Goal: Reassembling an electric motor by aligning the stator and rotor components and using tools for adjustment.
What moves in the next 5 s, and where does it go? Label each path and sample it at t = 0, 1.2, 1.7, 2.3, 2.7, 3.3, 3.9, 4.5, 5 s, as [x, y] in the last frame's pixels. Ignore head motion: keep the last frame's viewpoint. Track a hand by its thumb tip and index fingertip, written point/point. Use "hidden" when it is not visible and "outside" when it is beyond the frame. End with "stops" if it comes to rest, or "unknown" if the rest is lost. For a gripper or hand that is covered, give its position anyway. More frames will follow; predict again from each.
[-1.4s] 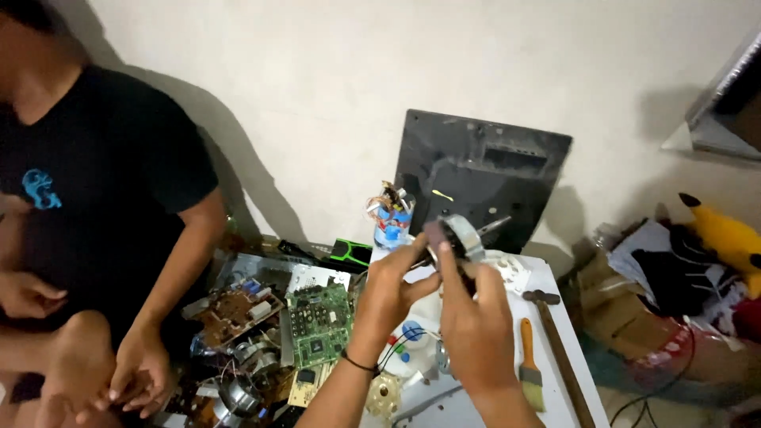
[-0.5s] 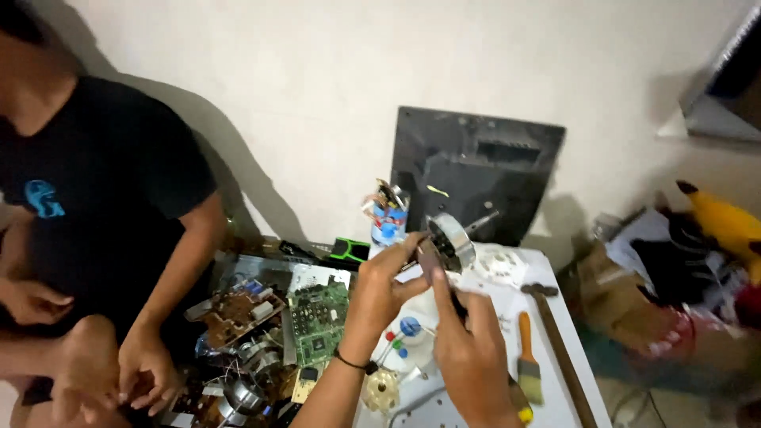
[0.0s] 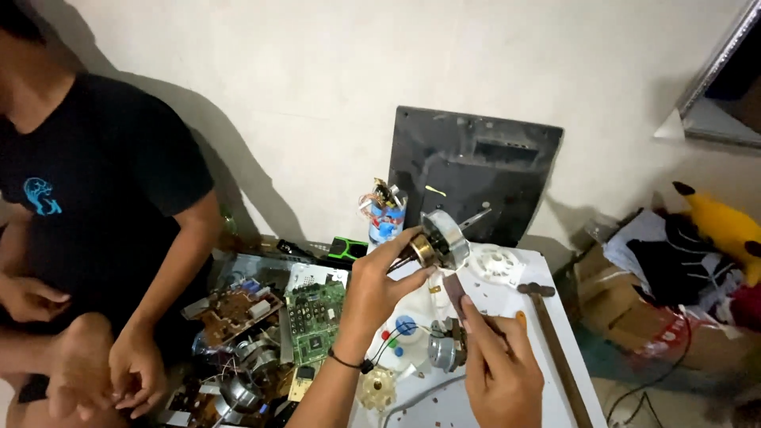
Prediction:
flat brown metal file: [458, 300] [428, 262] [427, 269] [434, 271] [425, 249] [428, 263] [437, 286] [461, 296] [419, 250]
left hand: [431, 276]/[417, 229] [428, 275]/[418, 227] [420, 279]/[412, 228] [424, 283]/[421, 234] [428, 282]/[415, 247] [427, 280]/[421, 243] [428, 276]/[421, 233] [434, 268]/[415, 238] [429, 276]/[413, 237]
right hand: [470, 341]/[465, 307] [436, 299]/[426, 255] [439, 313]/[425, 269] [443, 311]/[431, 272] [439, 285]/[422, 242] [439, 296]/[421, 254] [449, 331]/[432, 282] [470, 323]/[469, 294] [430, 283]/[417, 242]

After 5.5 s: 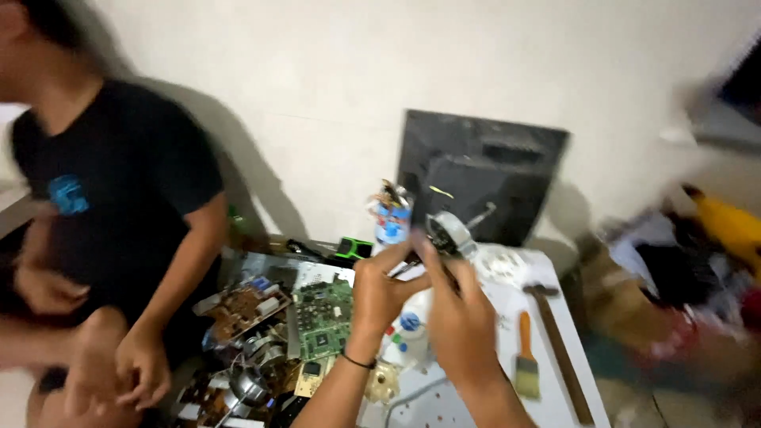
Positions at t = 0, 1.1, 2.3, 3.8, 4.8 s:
motor rotor with shaft and silver end housing: [445, 238] [456, 248] [458, 248] [439, 242] [442, 242]
flat brown metal file: [428, 253] [442, 277] [440, 259] [462, 297] [417, 259]
left hand: [433, 274]/[417, 238] [439, 287]/[433, 240] [437, 288]/[431, 251] [432, 273]/[415, 234] [427, 284]/[414, 243]
right hand: [434, 290]/[424, 246] [453, 319]/[442, 274] [448, 293]/[435, 254] [464, 318]/[464, 285] [434, 289]/[416, 246]

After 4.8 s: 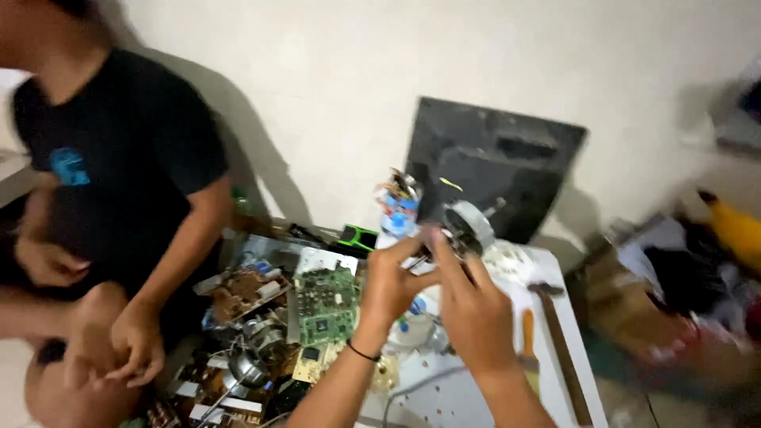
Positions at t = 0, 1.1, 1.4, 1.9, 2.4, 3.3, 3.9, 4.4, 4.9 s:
motor rotor with shaft and silver end housing: [461, 231] [468, 232] [475, 236] [475, 234] [471, 233] [468, 239] [467, 239] [479, 242] [479, 245]
flat brown metal file: [436, 246] [447, 262] [448, 257] [452, 267] [445, 265] [447, 300] [477, 303] [445, 248] [447, 271]
left hand: [444, 272]/[432, 230] [449, 282]/[447, 227] [459, 279]/[451, 234] [451, 287]/[451, 229] [448, 279]/[444, 227] [449, 276]/[443, 229] [455, 271]/[442, 234] [457, 289]/[449, 244] [459, 285]/[454, 238]
right hand: [451, 278]/[436, 233] [459, 294]/[451, 259] [460, 291]/[453, 255] [459, 302]/[458, 262] [453, 300]/[451, 262] [455, 333]/[450, 290] [483, 332]/[484, 298] [453, 268]/[452, 234] [459, 305]/[456, 266]

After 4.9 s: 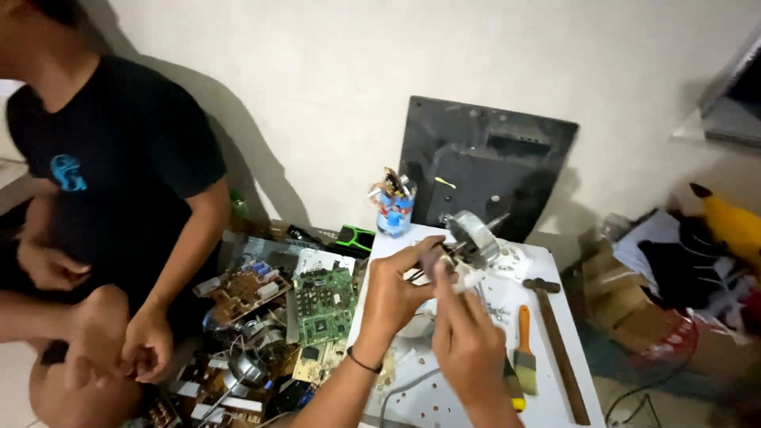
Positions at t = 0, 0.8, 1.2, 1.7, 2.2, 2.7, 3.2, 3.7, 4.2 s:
motor rotor with shaft and silver end housing: [464, 244] [464, 246] [455, 238] [458, 252] [458, 258] [455, 260] [453, 257] [464, 253] [461, 251]
flat brown metal file: [434, 271] [435, 276] [420, 275] [537, 224] [490, 233] [489, 234] [478, 300] [433, 286] [425, 275]
left hand: [447, 284]/[439, 238] [445, 287]/[440, 241] [442, 273]/[434, 232] [451, 283]/[440, 251] [450, 295]/[439, 252] [448, 297]/[438, 251] [448, 296]/[433, 243] [444, 308]/[440, 246] [436, 292]/[432, 274]
right hand: [448, 304]/[442, 266] [447, 313]/[441, 271] [437, 308]/[425, 275] [509, 248]/[529, 209] [479, 262]/[492, 227] [481, 262]/[494, 226] [477, 317]/[481, 291] [443, 316]/[438, 287] [435, 306]/[433, 274]

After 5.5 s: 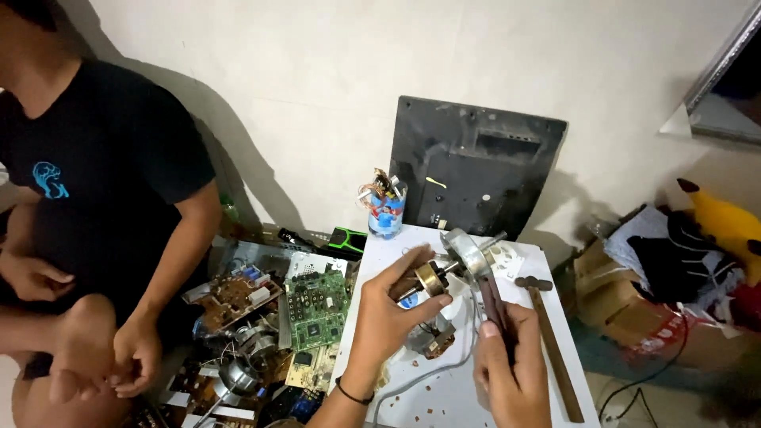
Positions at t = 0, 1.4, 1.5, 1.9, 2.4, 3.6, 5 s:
motor rotor with shaft and silver end housing: [452, 266] [467, 265] [466, 259] [469, 263] [465, 260] [460, 259] [439, 217]
flat brown metal file: [492, 304] [436, 283] [425, 264] [442, 286] [440, 290] [472, 324] [426, 241]
left hand: [448, 307]/[426, 250] [449, 310]/[445, 276] [437, 307]/[433, 267] [454, 317]/[450, 259] [445, 313]/[445, 253] [450, 296]/[442, 248] [427, 257]/[419, 211]
right hand: [490, 331]/[488, 315] [442, 309]/[446, 274] [434, 288]/[434, 253] [450, 316]/[454, 284] [449, 317]/[451, 285] [473, 350]/[478, 320] [427, 261]/[433, 253]

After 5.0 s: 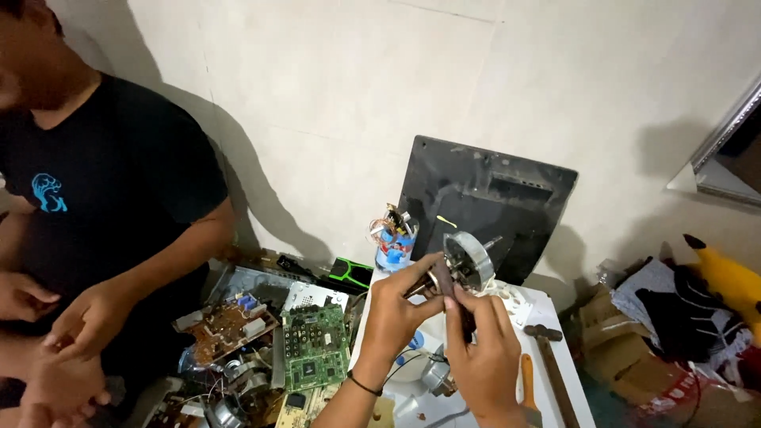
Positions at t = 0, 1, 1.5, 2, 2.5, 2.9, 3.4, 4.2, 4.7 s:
motor rotor with shaft and silver end housing: [461, 264] [468, 266] [478, 281] [463, 281] [465, 286] [469, 282] [487, 292] [472, 295] [463, 288]
flat brown metal file: [448, 288] [439, 268] [458, 291] [509, 329] [486, 331] [441, 285] [457, 293] [445, 311] [444, 317]
left hand: [448, 303]/[441, 257] [451, 317]/[444, 269] [456, 325]/[455, 280] [458, 318]/[439, 258] [460, 323]/[443, 268] [447, 321]/[434, 274] [458, 337]/[453, 293] [454, 334]/[451, 293] [442, 336]/[444, 286]
right hand: [448, 307]/[455, 299] [445, 290]/[447, 274] [463, 313]/[464, 296] [515, 355]/[515, 341] [489, 354]/[495, 332] [450, 314]/[449, 288] [467, 325]/[465, 298] [456, 343]/[448, 310] [460, 355]/[444, 324]

